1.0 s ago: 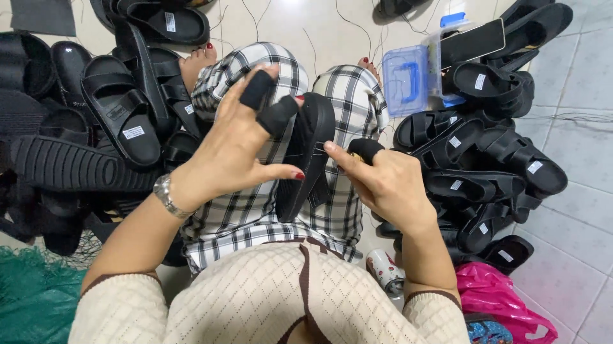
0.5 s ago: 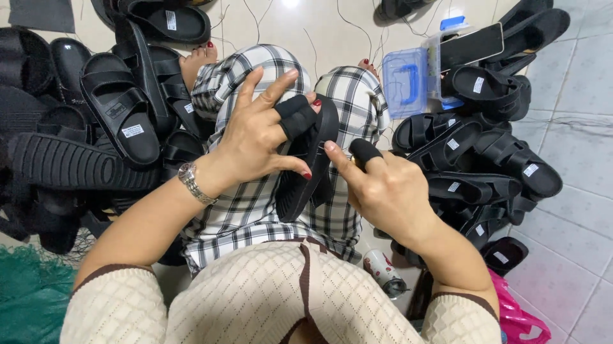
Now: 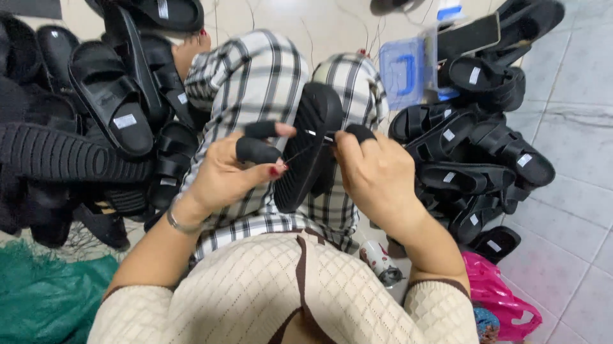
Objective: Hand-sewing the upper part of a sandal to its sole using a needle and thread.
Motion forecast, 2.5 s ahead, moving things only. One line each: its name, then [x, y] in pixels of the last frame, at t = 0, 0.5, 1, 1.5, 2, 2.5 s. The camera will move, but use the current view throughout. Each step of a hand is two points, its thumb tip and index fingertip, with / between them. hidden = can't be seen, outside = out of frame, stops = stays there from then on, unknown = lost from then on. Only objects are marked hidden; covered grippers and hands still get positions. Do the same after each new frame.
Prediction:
sewing awl with wooden handle: [329, 140] [343, 149] [385, 164] [374, 177] [501, 154] [392, 147]
black sewing thread: [297, 155] [304, 149] [325, 149] [330, 157] [323, 143] [341, 156]
left hand: [283, 173]/[280, 164] [316, 167]/[298, 147] [315, 165]/[301, 114] [322, 168]/[305, 117] [132, 100]/[132, 108] [300, 194]/[324, 176]
right hand: [337, 141]/[336, 131] [348, 158]/[328, 142] [349, 172]/[352, 172] [356, 183]/[359, 183] [496, 132]/[506, 122] [363, 152]/[360, 158]

